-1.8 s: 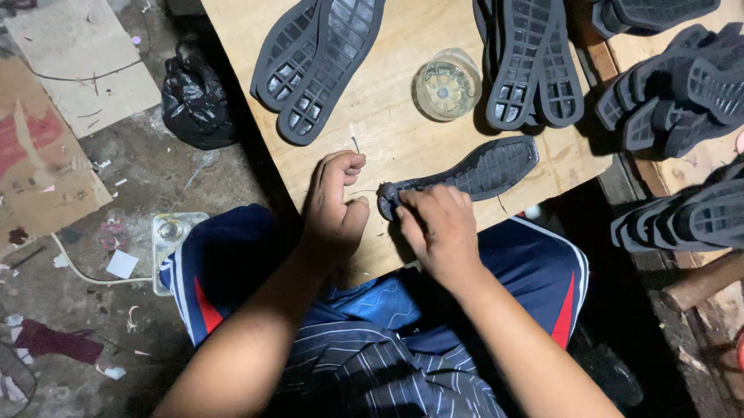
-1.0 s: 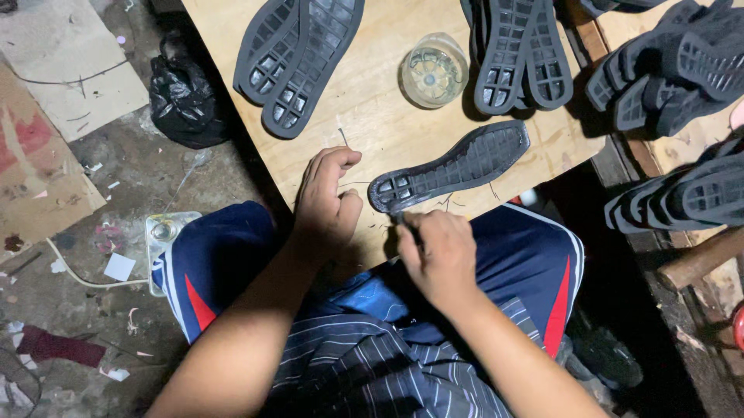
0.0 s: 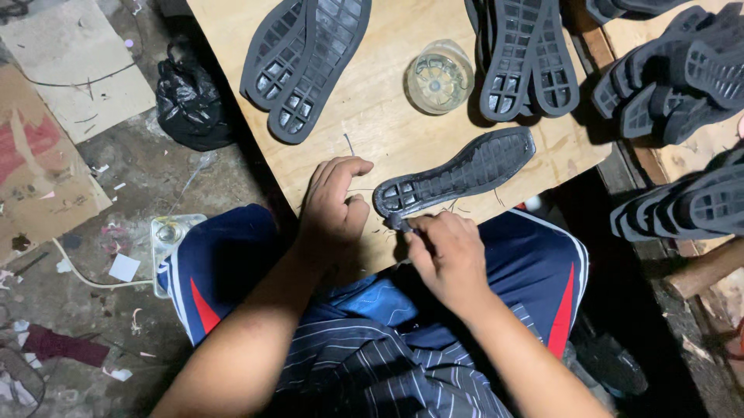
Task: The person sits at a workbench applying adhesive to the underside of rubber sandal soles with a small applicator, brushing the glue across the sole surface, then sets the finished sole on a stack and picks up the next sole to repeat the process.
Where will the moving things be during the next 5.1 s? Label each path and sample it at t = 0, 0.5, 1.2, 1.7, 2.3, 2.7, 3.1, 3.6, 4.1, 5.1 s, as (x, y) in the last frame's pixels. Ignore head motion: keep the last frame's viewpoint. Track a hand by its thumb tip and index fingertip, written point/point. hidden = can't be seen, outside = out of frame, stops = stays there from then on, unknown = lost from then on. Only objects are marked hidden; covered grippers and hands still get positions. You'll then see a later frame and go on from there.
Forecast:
small dark glue applicator: (401, 224) (398, 216) (441, 172) (421, 187) (398, 217) (400, 226) (414, 217) (453, 210) (415, 219) (495, 160)
black rubber sandal sole: (457, 175) (457, 175) (457, 175) (457, 175) (456, 177) (458, 176) (457, 176) (452, 179) (448, 184) (443, 185)
left hand: (352, 199)/(364, 167) (351, 198)/(364, 165) (350, 199)/(361, 164) (349, 198)/(361, 165) (382, 232)/(386, 170) (387, 229)/(388, 166) (397, 232)/(394, 167) (391, 228)/(392, 169) (392, 231)/(388, 171) (394, 230)/(387, 175)
right hand: (411, 240)/(418, 231) (409, 229)/(412, 214) (445, 185)/(452, 179) (413, 210)/(421, 202) (414, 224)/(423, 214) (411, 237)/(421, 231) (428, 229)/(438, 222) (464, 219)/(473, 214) (433, 224)/(440, 215) (487, 170)/(496, 167)

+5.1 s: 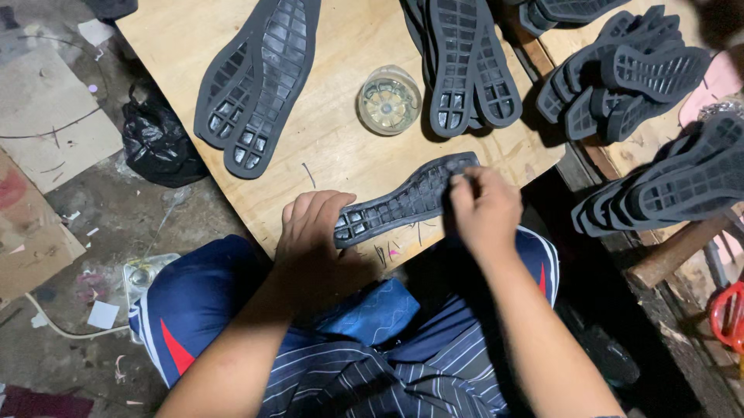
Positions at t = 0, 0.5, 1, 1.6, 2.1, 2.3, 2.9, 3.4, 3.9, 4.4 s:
small dark glue applicator: (457, 171) (440, 170) (488, 157) (492, 192) (475, 200) (502, 179) (417, 228) (357, 253) (378, 223) (396, 216)
left hand: (364, 250)/(349, 197) (361, 253)/(349, 198) (364, 248)/(349, 196) (388, 258)/(348, 197) (364, 247)/(349, 198) (356, 247)/(351, 200) (354, 243)/(346, 197) (320, 220)/(319, 182) (338, 236)/(328, 190) (356, 250)/(344, 195)
right hand: (450, 181)/(460, 177) (456, 176)/(466, 170) (488, 168)/(496, 166) (507, 197)/(509, 189) (481, 212)/(487, 205) (509, 191)/(513, 184) (422, 239)/(428, 228) (375, 263)/(378, 251) (380, 234)/(388, 223) (413, 222)/(418, 211)

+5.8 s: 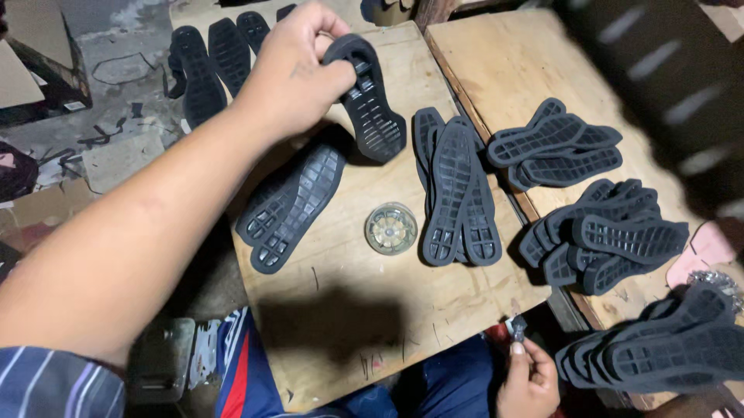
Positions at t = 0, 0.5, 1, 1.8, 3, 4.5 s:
small dark glue applicator: (517, 331) (511, 336) (507, 341) (512, 329) (410, 236) (455, 299)
black rubber sandal sole: (370, 102) (368, 81) (367, 66) (349, 46) hidden hidden
black rubber sandal sole: (299, 200) (299, 200) (299, 200) (299, 200) (372, 339) (383, 315)
right hand: (519, 336)/(522, 330) (507, 322)/(511, 313) (502, 320)/(506, 309) (516, 332)/(519, 325) (423, 251)/(421, 234) (457, 310)/(464, 301)

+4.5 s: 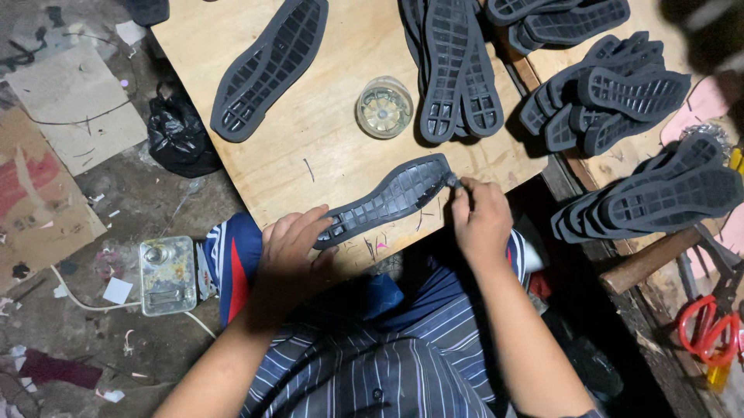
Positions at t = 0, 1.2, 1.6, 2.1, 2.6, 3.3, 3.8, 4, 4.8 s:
small dark glue applicator: (455, 182) (460, 156) (386, 189) (432, 199) (453, 198) (359, 238) (396, 106) (397, 103) (374, 203)
black rubber sandal sole: (385, 202) (380, 205) (379, 204) (389, 201) (391, 201) (394, 200) (386, 204) (386, 202) (396, 191)
left hand: (336, 250)/(327, 221) (340, 253)/(322, 217) (342, 254)/(323, 216) (332, 252)/(326, 211) (336, 253)/(332, 213) (338, 254)/(332, 210) stops
right hand: (457, 193)/(463, 184) (462, 163)/(470, 157) (395, 198)/(399, 190) (429, 211)/(437, 205) (459, 206)/(466, 201) (368, 249)/(369, 237) (405, 121)/(401, 103) (407, 119)/(405, 101) (383, 210)/(385, 202)

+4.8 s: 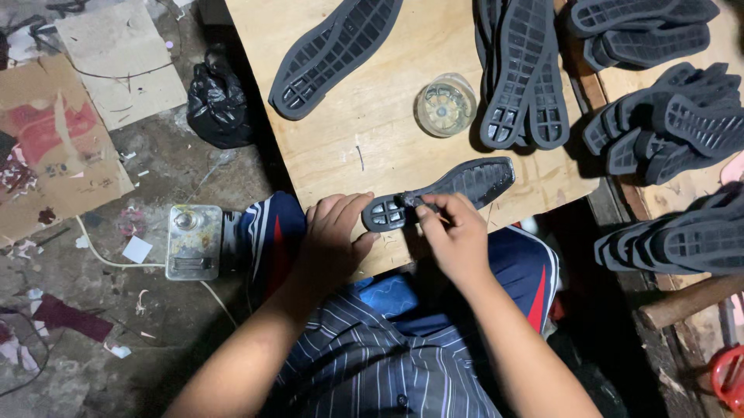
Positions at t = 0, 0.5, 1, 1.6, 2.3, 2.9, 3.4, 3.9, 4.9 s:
small dark glue applicator: (415, 201) (413, 200) (388, 202) (396, 231) (386, 239) (374, 208) (425, 206) (434, 201) (414, 227)
black rubber sandal sole: (441, 193) (440, 194) (440, 194) (440, 194) (440, 194) (440, 194) (440, 194) (473, 185) (426, 208)
left hand: (374, 241)/(369, 198) (363, 239)/(357, 191) (338, 225)/(340, 185) (334, 223)/(338, 181) (333, 221)/(337, 179) (334, 222)/(338, 180) (336, 224)/(341, 181) (416, 228)/(412, 165) (362, 249)/(364, 194)
right hand: (423, 210)/(426, 202) (420, 210)/(427, 202) (393, 215)/(400, 204) (402, 242)/(406, 230) (399, 251)/(404, 242) (388, 222)/(392, 209) (419, 219)/(429, 213) (438, 213)/(446, 207) (432, 230)/(438, 221)

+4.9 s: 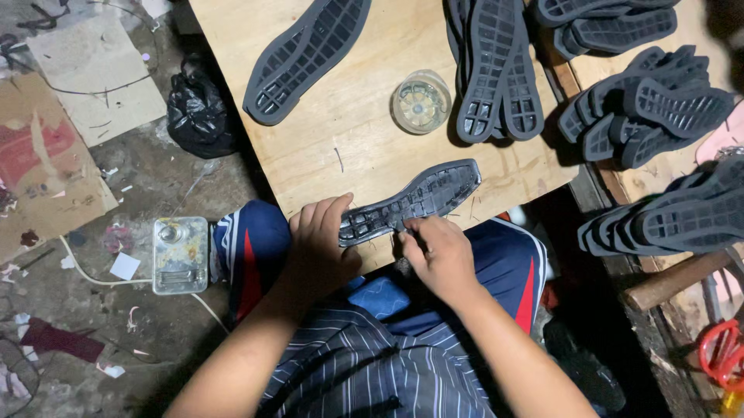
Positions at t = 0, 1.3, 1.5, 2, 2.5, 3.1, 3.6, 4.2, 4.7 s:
small dark glue applicator: (400, 225) (482, 162) (447, 172) (484, 161) (484, 188) (479, 191) (494, 187) (424, 225) (454, 209)
black rubber sandal sole: (409, 206) (409, 204) (408, 204) (409, 203) (410, 203) (411, 202) (412, 200) (416, 196) (421, 193)
left hand: (349, 250)/(347, 195) (375, 252)/(347, 196) (379, 253)/(348, 195) (375, 247)/(345, 194) (375, 247)/(346, 195) (366, 243)/(347, 195) (377, 245)/(347, 195) (377, 242)/(353, 196) (377, 236)/(359, 197)
right hand: (418, 227)/(423, 217) (476, 170)/(485, 168) (455, 182)/(466, 177) (489, 173)/(496, 166) (493, 196)/(498, 185) (485, 199)/(489, 190) (501, 197)/(504, 190) (435, 236)/(439, 227) (448, 224)/(454, 219)

